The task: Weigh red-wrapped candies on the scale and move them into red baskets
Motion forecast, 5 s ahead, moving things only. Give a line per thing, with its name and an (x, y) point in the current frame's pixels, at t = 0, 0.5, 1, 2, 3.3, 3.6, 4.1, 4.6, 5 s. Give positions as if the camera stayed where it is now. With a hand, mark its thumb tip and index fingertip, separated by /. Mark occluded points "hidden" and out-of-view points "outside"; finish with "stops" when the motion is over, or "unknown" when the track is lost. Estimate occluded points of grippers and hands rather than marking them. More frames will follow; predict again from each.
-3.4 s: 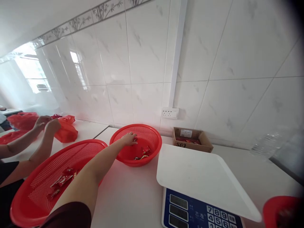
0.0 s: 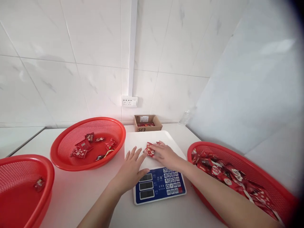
red candy packet with gold ends: hidden hidden hidden (168, 149) (148, 143) stops
left hand: (147, 170)/(147, 154) (144, 165)/(144, 152) (142, 163)/(143, 152) (140, 166)/(142, 153) stops
right hand: (152, 156)/(149, 145) (194, 149)/(195, 142) (202, 168)/(195, 161) (167, 140)/(162, 141) (204, 167)/(201, 157) (203, 158)/(201, 149) (199, 156)/(198, 150) (205, 165)/(204, 156) (215, 163)/(209, 161)

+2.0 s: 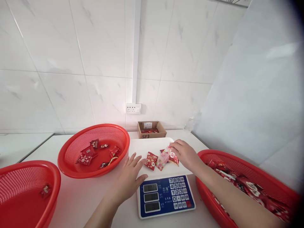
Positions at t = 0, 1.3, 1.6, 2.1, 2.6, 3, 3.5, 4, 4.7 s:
red candy packet with gold ends: (174, 157) (153, 150) stops
small dark wrapped candy: hidden hidden hidden hidden hidden hidden hidden (208, 153) (180, 150)
right hand: (172, 147)/(167, 149) (214, 178)/(210, 166) (212, 167)/(210, 158) (208, 166)/(207, 159) (216, 175)/(213, 166) (226, 174)/(219, 171) (211, 185)/(204, 178) (198, 155)/(201, 157) (171, 150)/(169, 147)

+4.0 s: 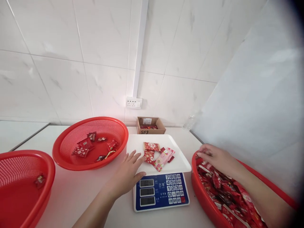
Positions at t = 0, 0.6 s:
small dark wrapped candy: (208, 153) (180, 148)
right hand: (197, 153)/(200, 156) (171, 148)/(168, 144)

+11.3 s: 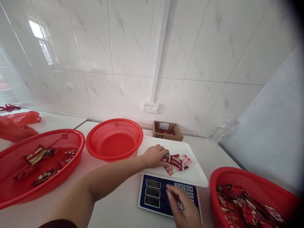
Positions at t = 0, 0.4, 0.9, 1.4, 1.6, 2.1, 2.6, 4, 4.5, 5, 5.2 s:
long pink candy packet: (179, 165) (178, 164) (180, 162) (167, 159) (143, 143) (115, 146) (118, 143) stops
handful of red candies: (166, 157) (158, 144) (127, 147) (107, 151) stops
long dark red candy packet: (176, 161) (173, 162) (172, 162) (165, 154) (141, 139) (111, 151) (105, 150) stops
red and white candy packet: hidden hidden hidden hidden hidden hidden hidden hidden (255, 197) (202, 159) (178, 151)
red candy packet with round logo: hidden hidden hidden hidden hidden hidden hidden hidden hidden (205, 171) (179, 162)
left hand: (172, 170)/(169, 155) (161, 145)/(158, 140) (134, 141)/(133, 141) (127, 173)/(132, 170) (124, 171)/(128, 168) (123, 163)/(126, 161) (121, 163)/(125, 162) (159, 165)/(163, 164) (149, 158)/(152, 156) (149, 159)/(153, 157) (151, 162)/(155, 160)
right hand: (172, 187)/(168, 181) (169, 165)/(171, 155) (166, 164)/(170, 154) (161, 154)/(161, 150) (136, 142)/(137, 138) (111, 148)/(115, 150) (129, 139)/(130, 137) (229, 212)/(228, 192) (253, 202)/(245, 193) (193, 161)/(195, 155) (173, 153)/(174, 146)

